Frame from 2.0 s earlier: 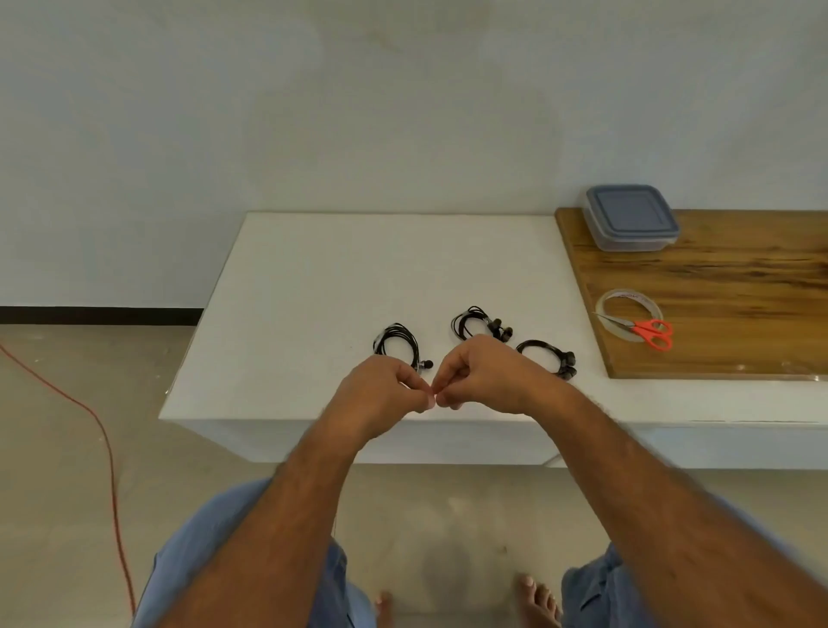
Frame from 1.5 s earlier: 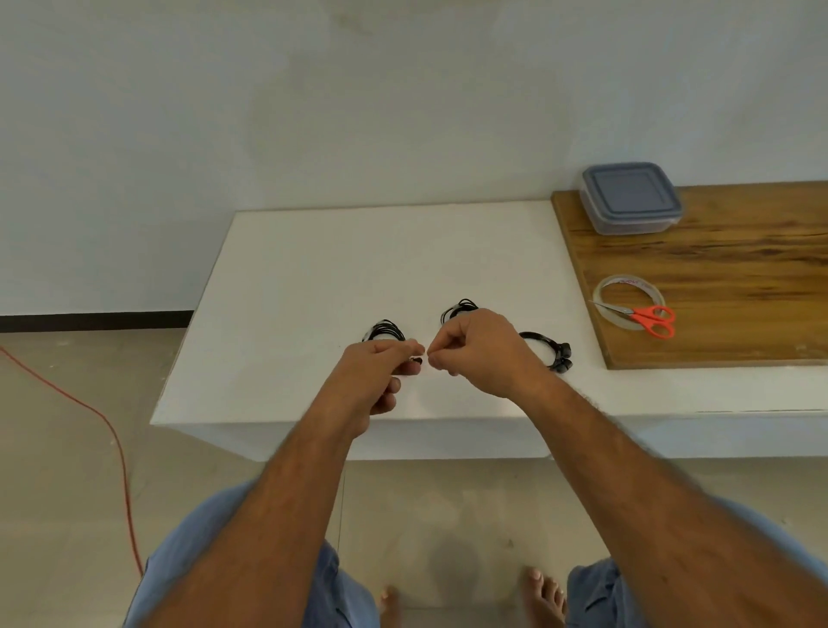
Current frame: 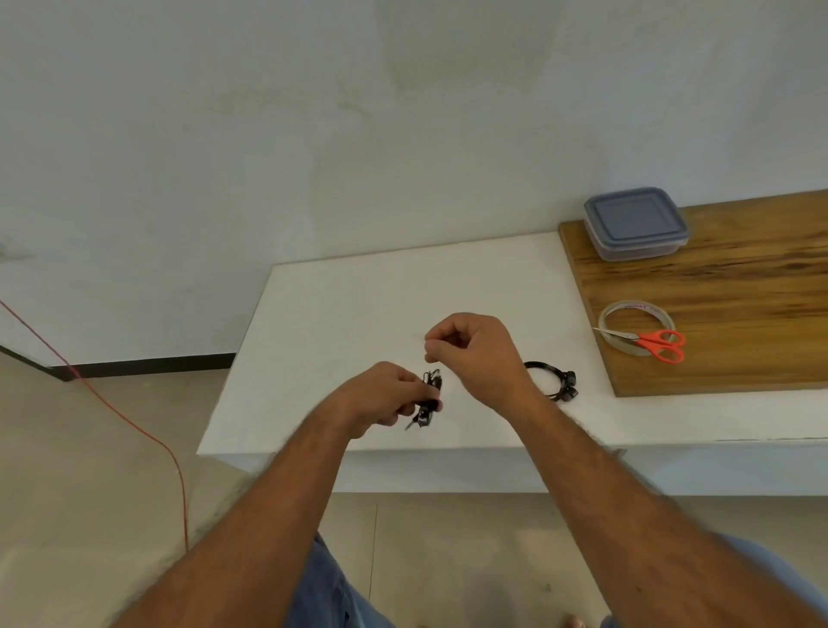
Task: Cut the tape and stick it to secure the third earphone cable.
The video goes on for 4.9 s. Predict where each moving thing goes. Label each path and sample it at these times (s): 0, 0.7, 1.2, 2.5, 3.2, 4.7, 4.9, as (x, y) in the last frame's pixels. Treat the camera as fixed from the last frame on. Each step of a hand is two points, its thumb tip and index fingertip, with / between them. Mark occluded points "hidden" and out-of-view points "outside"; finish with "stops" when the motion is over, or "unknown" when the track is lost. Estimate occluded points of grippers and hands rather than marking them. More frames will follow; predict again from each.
coiled black earphones: (428, 399) (435, 414) (434, 388) (423, 400) (416, 398) (427, 417) (431, 421)
left hand: (438, 393)/(425, 412) (438, 388)/(436, 402) (429, 371)/(441, 376) (416, 365)/(422, 385) (414, 368)/(408, 392) (422, 386)/(424, 404) (425, 390)/(425, 408)
right hand: (433, 346)/(429, 347) (428, 342)/(422, 345) (441, 326)/(432, 327) (433, 379)/(433, 385) (428, 369)/(433, 378) (441, 368)/(432, 371) (439, 366)/(428, 370)

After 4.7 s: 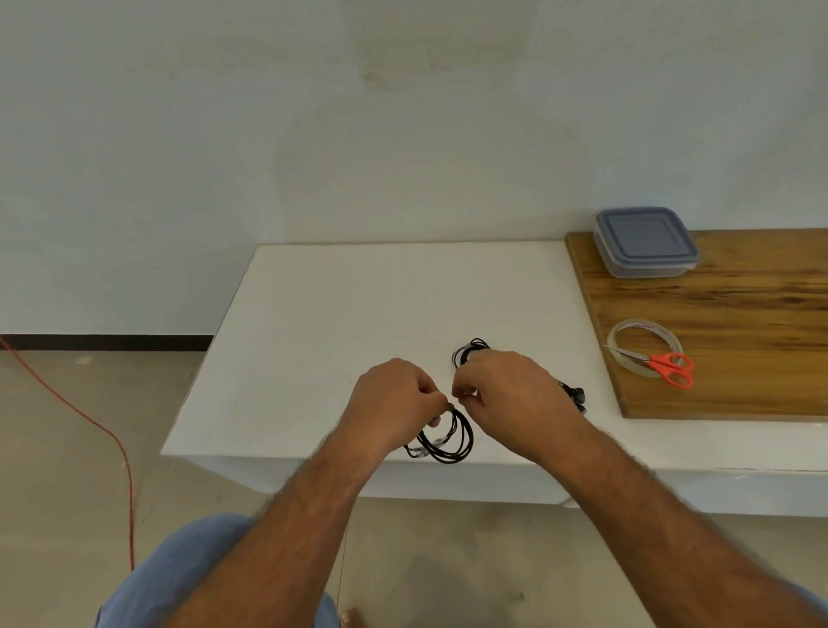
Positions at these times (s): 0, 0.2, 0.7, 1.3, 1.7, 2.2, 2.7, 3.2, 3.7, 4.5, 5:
coiled black earphones: (442, 434) (446, 438) (461, 439) (474, 424) (481, 425) (463, 410) (462, 408) (458, 410) (466, 413) (486, 404) (482, 402)
small piece of clear tape: (452, 400) (451, 402) (468, 404) (479, 395) (490, 396) (460, 380) (458, 378) (455, 376) (469, 377) (491, 380) (485, 376)
left hand: (438, 398)/(439, 418) (440, 403)/(440, 423) (458, 401)/(467, 411) (481, 387)/(485, 392) (488, 391)/(497, 398) (456, 379)/(455, 395) (454, 378)/(462, 388) (449, 370)/(460, 386) (456, 371)/(461, 398) (489, 377)/(498, 369) (481, 375)/(496, 370)
right hand: (460, 380)/(446, 381) (459, 378)/(443, 380) (473, 395)/(470, 383) (481, 398)/(476, 386) (484, 400)/(475, 393) (471, 394)/(466, 381) (468, 381)/(448, 354) (463, 369)/(454, 375) (465, 371)/(461, 378) (488, 379)/(496, 380) (488, 365)/(483, 366)

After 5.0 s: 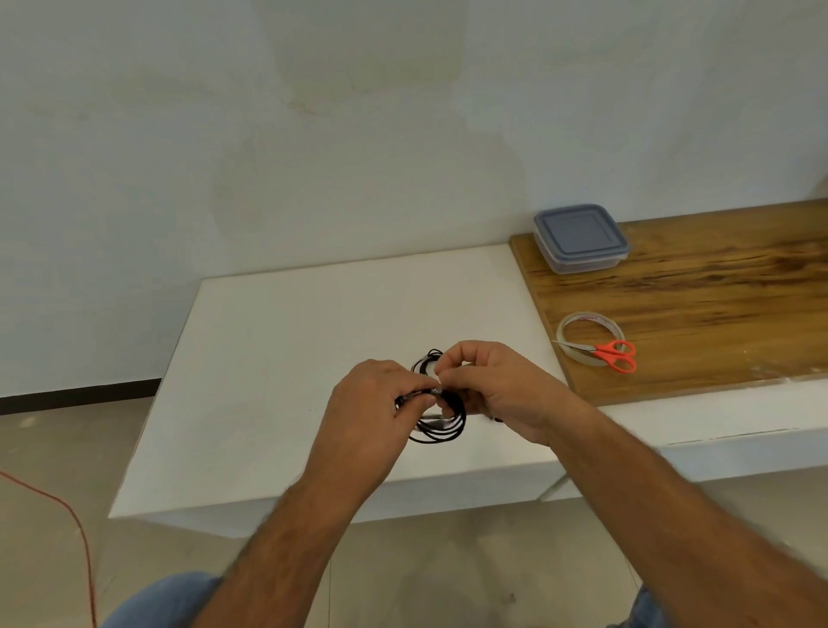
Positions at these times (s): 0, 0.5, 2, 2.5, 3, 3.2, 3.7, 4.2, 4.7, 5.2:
coiled black earphones: (436, 416) (425, 413) (419, 436) (425, 436) (406, 421) (383, 409) (360, 409) (364, 411) (358, 404) (366, 411)
left hand: (431, 389)/(445, 383) (418, 383)/(425, 387) (413, 395)/(422, 406) (409, 394)/(419, 412) (389, 375)/(404, 377) (371, 385)/(361, 370) (340, 412)/(334, 383) (338, 402)/(342, 401) (345, 399)/(326, 386) (346, 404)/(340, 399)
right hand: (438, 378)/(434, 380) (430, 390)/(427, 401) (422, 397)/(416, 400) (420, 405)/(415, 400) (406, 388)/(404, 383) (384, 380)/(388, 375) (372, 386)/(368, 390) (385, 378)/(380, 385) (368, 374)/(362, 374) (384, 382)/(376, 386)

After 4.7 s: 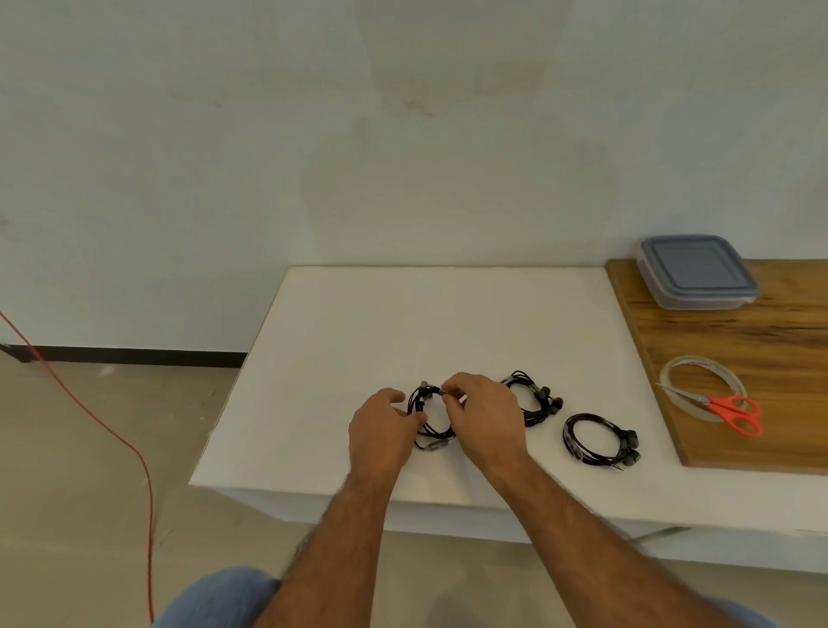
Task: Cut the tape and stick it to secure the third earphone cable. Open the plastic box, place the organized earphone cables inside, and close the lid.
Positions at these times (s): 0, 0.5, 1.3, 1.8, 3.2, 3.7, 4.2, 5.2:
clear plastic box: (696, 282) (696, 282) (696, 282) (696, 282) (692, 283) (597, 268) (363, 384) (354, 430)
blue-grey square lid: (700, 265) (700, 265) (700, 265) (700, 265) (698, 265) (600, 257) (362, 376) (350, 416)
left hand: (421, 410)/(401, 392) (422, 415)/(415, 408) (417, 398)/(417, 403) (433, 375)/(440, 378) (668, 271)/(663, 277) (557, 268)/(564, 266) (304, 399)/(317, 390) (296, 414)/(305, 410)
right hand: (450, 388)/(441, 386) (464, 399)/(453, 401) (472, 394)/(465, 398) (516, 389)/(506, 396) (752, 273)/(734, 282) (637, 279)/(641, 277) (391, 403)/(408, 400) (385, 473)/(360, 437)

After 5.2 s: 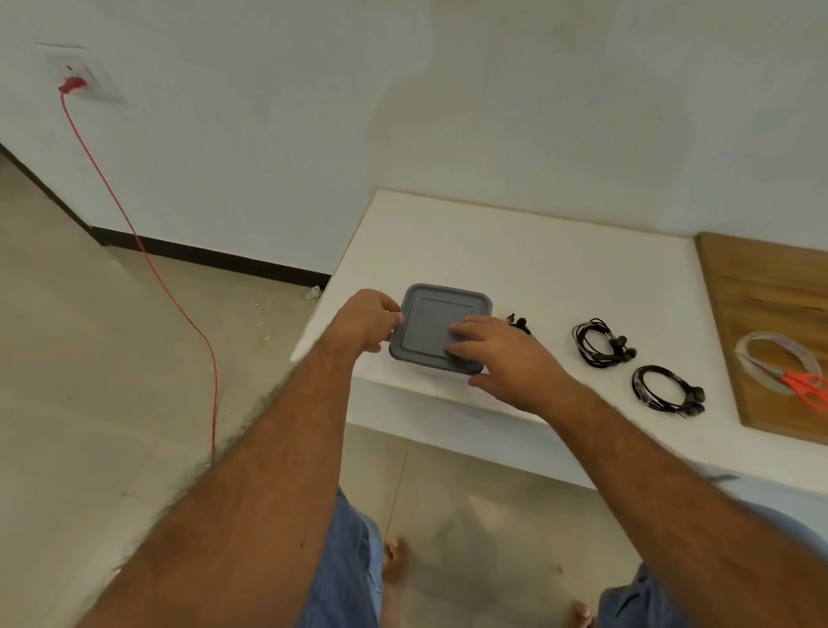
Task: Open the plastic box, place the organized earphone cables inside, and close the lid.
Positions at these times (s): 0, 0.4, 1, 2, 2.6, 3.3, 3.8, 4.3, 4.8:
clear plastic box: (440, 341) (435, 331) (436, 282) (464, 275) (455, 282) (445, 304) (431, 308) stops
blue-grey square lid: (440, 328) (437, 317) (457, 269) (482, 254) (512, 238) (554, 265) (538, 268) stops
left hand: (396, 316)/(400, 315) (417, 345)/(397, 338) (453, 295)/(443, 286) (461, 290)/(478, 283) (425, 296)/(436, 272) (411, 325)/(422, 321) (398, 316)/(393, 319) (400, 313)/(379, 313) (527, 347)/(510, 371)
right hand: (469, 379)/(450, 346) (448, 377)/(449, 348) (461, 298)/(459, 292) (481, 274)/(479, 266) (545, 238)/(532, 238) (601, 271)/(592, 274) (577, 276)/(573, 276) (616, 268)/(616, 267) (551, 327)/(552, 340)

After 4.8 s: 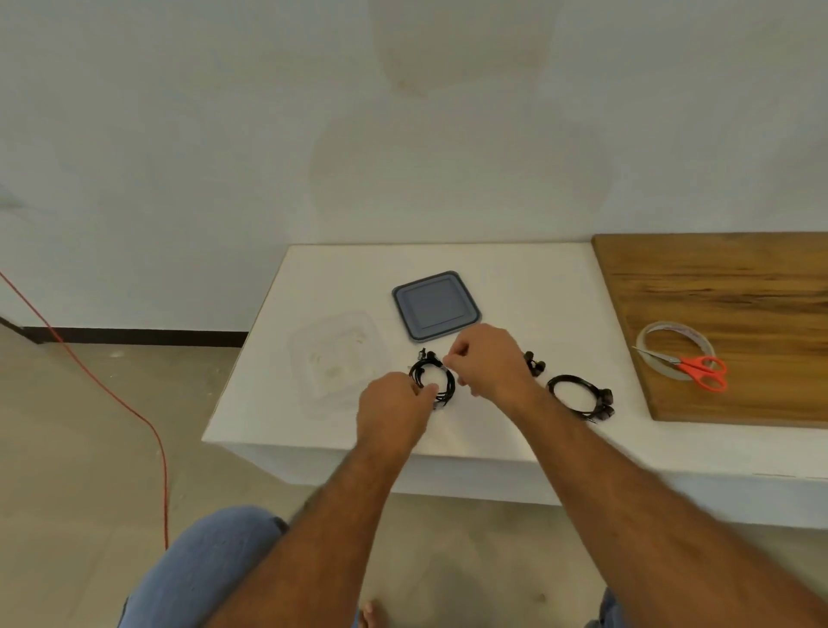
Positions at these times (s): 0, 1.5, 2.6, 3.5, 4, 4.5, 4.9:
coiled black earphones: (433, 379) (338, 345) (340, 364) (340, 364) (340, 364) (340, 364) hidden
coiled black earphones: (532, 364) (532, 364) (532, 364) (509, 362) (455, 333) (334, 344) (337, 357)
left hand: (432, 382)/(422, 410) (302, 339)/(301, 344) (460, 327)/(455, 339) (495, 349)/(491, 351) (435, 313)/(444, 323) (320, 326)/(326, 332) (318, 343)/(319, 342)
right hand: (451, 358)/(455, 371) (350, 324)/(343, 328) (535, 327)/(533, 324) (519, 350)/(519, 348) (463, 325)/(469, 329) (349, 332)/(353, 333) (359, 341)/(357, 340)

